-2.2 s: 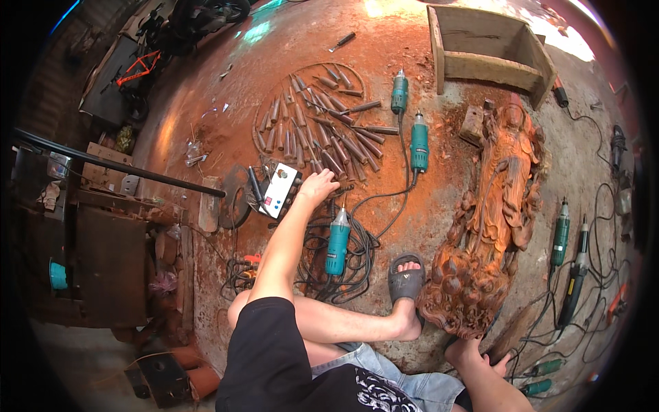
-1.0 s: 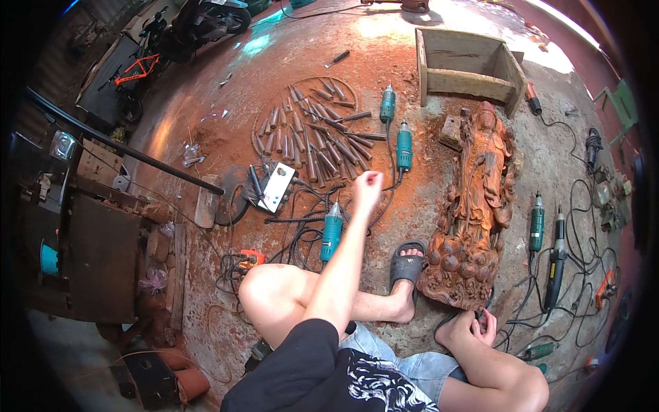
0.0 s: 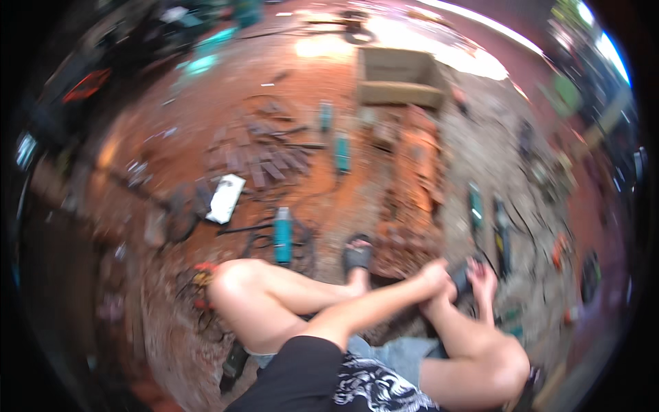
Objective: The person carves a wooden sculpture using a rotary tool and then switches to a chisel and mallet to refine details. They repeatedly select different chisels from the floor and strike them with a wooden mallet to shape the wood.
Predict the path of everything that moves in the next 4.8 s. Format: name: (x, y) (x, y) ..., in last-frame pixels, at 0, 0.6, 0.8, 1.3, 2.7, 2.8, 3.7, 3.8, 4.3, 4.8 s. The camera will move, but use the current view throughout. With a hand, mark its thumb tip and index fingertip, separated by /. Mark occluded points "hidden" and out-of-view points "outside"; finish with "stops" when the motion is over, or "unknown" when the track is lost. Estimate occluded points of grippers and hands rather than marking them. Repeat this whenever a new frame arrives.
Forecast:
dark gray slide sandal: (462, 278) (464, 231) (468, 225) (432, 263) hidden hidden hidden hidden hidden hidden
left hand: (433, 287)/(427, 286) (421, 290)/(422, 286) (417, 288)/(419, 284) (413, 283)/(417, 284) (444, 292)/(444, 287) (439, 290)/(439, 284) (436, 304)/(436, 300) (437, 307)/(439, 303) (252, 181)/(250, 180) (265, 195)/(256, 202)
right hand: (461, 271)/(466, 268) (463, 240)/(468, 233) (472, 222)/(478, 217) (434, 261)/(435, 254) (416, 303)/(426, 295) (411, 293)/(420, 288) (420, 287)/(402, 289) (421, 286)/(402, 288) (427, 288)/(406, 287) (429, 290)/(411, 289)

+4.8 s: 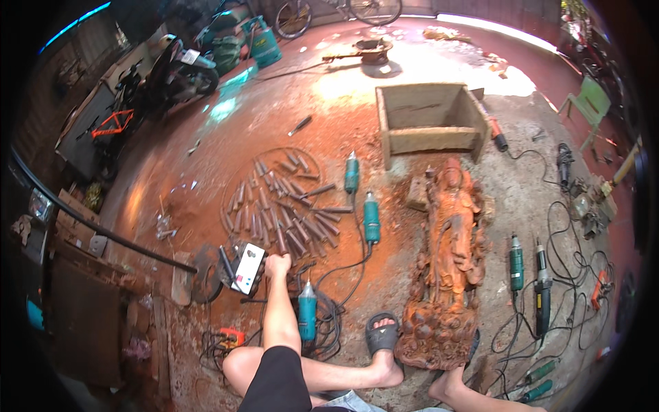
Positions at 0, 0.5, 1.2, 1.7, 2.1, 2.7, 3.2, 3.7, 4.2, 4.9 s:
wooden club mallet: (484, 374) (506, 363) (517, 391) (524, 368) (521, 369) (548, 403) (536, 400) (515, 389) (520, 376) (511, 375)
wide flat chisel with wooden handle: hidden (262, 207) (481, 311) (477, 308) (477, 308) (488, 302) (485, 304) (482, 304) (475, 309) (474, 308)
left hand: (287, 254)/(279, 261) (257, 196)/(257, 192) (497, 354)/(487, 347) (494, 349)/(486, 343) (494, 346)/(489, 344) (513, 324)/(497, 326) (504, 335)/(496, 329) (502, 333)/(489, 334) (491, 344)/(479, 341) (486, 346)/(483, 341)
right hand: (460, 353)/(442, 349) (457, 355)/(448, 349) (493, 384)/(503, 374) (490, 385)/(507, 372) (488, 386)/(509, 372) (531, 370)/(543, 363) (525, 367)/(543, 356) (524, 367)/(538, 361) (509, 377)/(533, 359) (507, 376)/(528, 359)

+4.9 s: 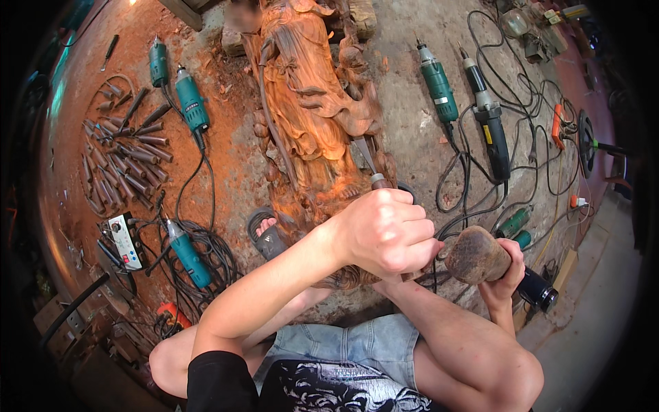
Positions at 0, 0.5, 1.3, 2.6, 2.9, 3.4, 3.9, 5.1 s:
wooden club mallet: (479, 256) (481, 273) (479, 315) (450, 252) (441, 299) (442, 285) (436, 287) (417, 307)
wide flat chisel with wooden handle: (379, 182) (382, 182) (373, 185) (364, 185) (361, 184) (360, 175) (355, 179) (328, 205)
left hand: (423, 248)/(414, 244) (431, 240)/(410, 246) (419, 226)/(382, 240) (399, 251)/(375, 250) (401, 235)/(365, 247) (392, 227)/(358, 237) (391, 227)/(360, 228) (337, 202)/(336, 214)
right hand: (473, 259)/(501, 239) (476, 264)/(503, 248) (505, 256)/(517, 264) (467, 277)/(490, 244) (479, 276)/(487, 260) (484, 278)/(494, 261) (483, 284)/(490, 260) (478, 311)/(476, 285)

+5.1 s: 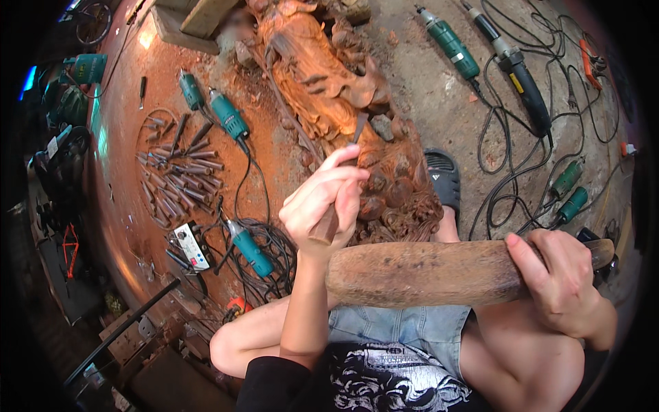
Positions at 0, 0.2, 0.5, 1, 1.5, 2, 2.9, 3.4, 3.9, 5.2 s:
wooden club mallet: (448, 272) (442, 273) (435, 306) (460, 274) (543, 124) (544, 149) (539, 163) (536, 164) (492, 197) (478, 205)
wide flat chisel with wooden handle: (342, 177) (344, 171) (347, 173) (357, 161) (478, 149) (428, 89) (435, 105) (448, 119) (201, 178) hidden
left hand: (349, 172)/(352, 185) (353, 170)/(353, 182) (355, 172)/(359, 185) (362, 151)/(369, 165) (527, 178)/(533, 158) (479, 85)/(476, 83) (480, 116)/(487, 109) (489, 132)/(493, 123) (215, 182)/(216, 165) (220, 191)/(224, 179)
right hand: (520, 276)/(506, 242) (519, 277)/(503, 242) (511, 264)/(494, 254) (528, 243)/(519, 234) (523, 193)/(540, 149) (527, 179)/(538, 159) (506, 195)/(524, 174) (515, 190)/(526, 174) (427, 211)/(435, 195) (424, 209)/(434, 193)

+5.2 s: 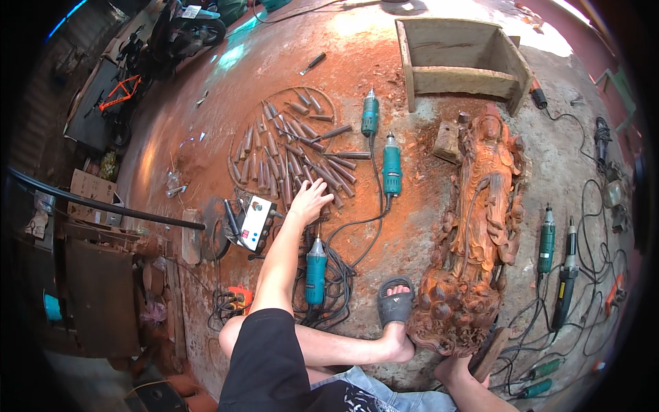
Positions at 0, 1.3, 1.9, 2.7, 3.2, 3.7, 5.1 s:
wooden club mallet: (489, 355) (555, 346) (549, 334) (570, 319) (548, 346) (528, 350) (529, 380)
narrow gouge with wooden handle: (315, 190) (533, 302) (532, 266) (536, 261) (530, 279) (524, 292) (508, 299)
left hand: (318, 203)/(328, 197) (551, 314)/(565, 305) (557, 280)/(559, 275) (562, 274)/(562, 267) (547, 298)/(557, 295) (530, 312)/(543, 308) (516, 331)/(518, 323)
right hand: (454, 337)/(466, 331) (524, 354)/(544, 346) (525, 343)/(544, 335) (544, 331)/(562, 318) (517, 350)/(545, 347) (495, 364)/(524, 361) (552, 360)/(565, 350)

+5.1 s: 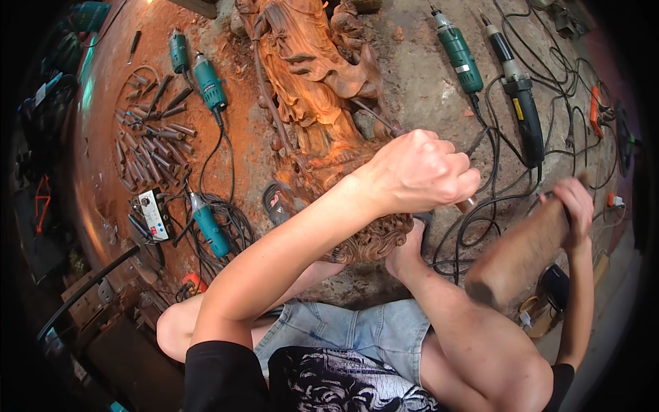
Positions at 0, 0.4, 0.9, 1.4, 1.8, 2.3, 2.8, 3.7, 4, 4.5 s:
wooden club mallet: (523, 250) (520, 246) (506, 197) (501, 224) (503, 251) (469, 203) (452, 214) (449, 214) (461, 218) (558, 181)
narrow gouge with wooden handle: (412, 147) (411, 141) (402, 147) (398, 150) (389, 175) (195, 156) hidden hidden hidden hidden
slim chisel with dark handle: (174, 101) (174, 101) (174, 101) (174, 101) (174, 101) (174, 101) (174, 101) (178, 103) (169, 87) (460, 121)
left hand: (457, 189)/(449, 177) (452, 177)/(443, 169) (441, 186)/(432, 176) (429, 187)/(422, 182) (410, 216)/(406, 207) (198, 160)/(202, 146) (170, 153)/(164, 140) (194, 96)/(190, 86) (182, 81)/(180, 81) (498, 130)/(504, 113)
right hand: (547, 212)/(561, 197) (534, 184)/(540, 164) (526, 179)/(533, 159) (525, 181)/(531, 164) (529, 205)/(538, 185) (413, 202)/(389, 196) (409, 216)/(400, 210) (395, 229)/(399, 212) (416, 237)/(427, 218) (517, 210)/(537, 198)

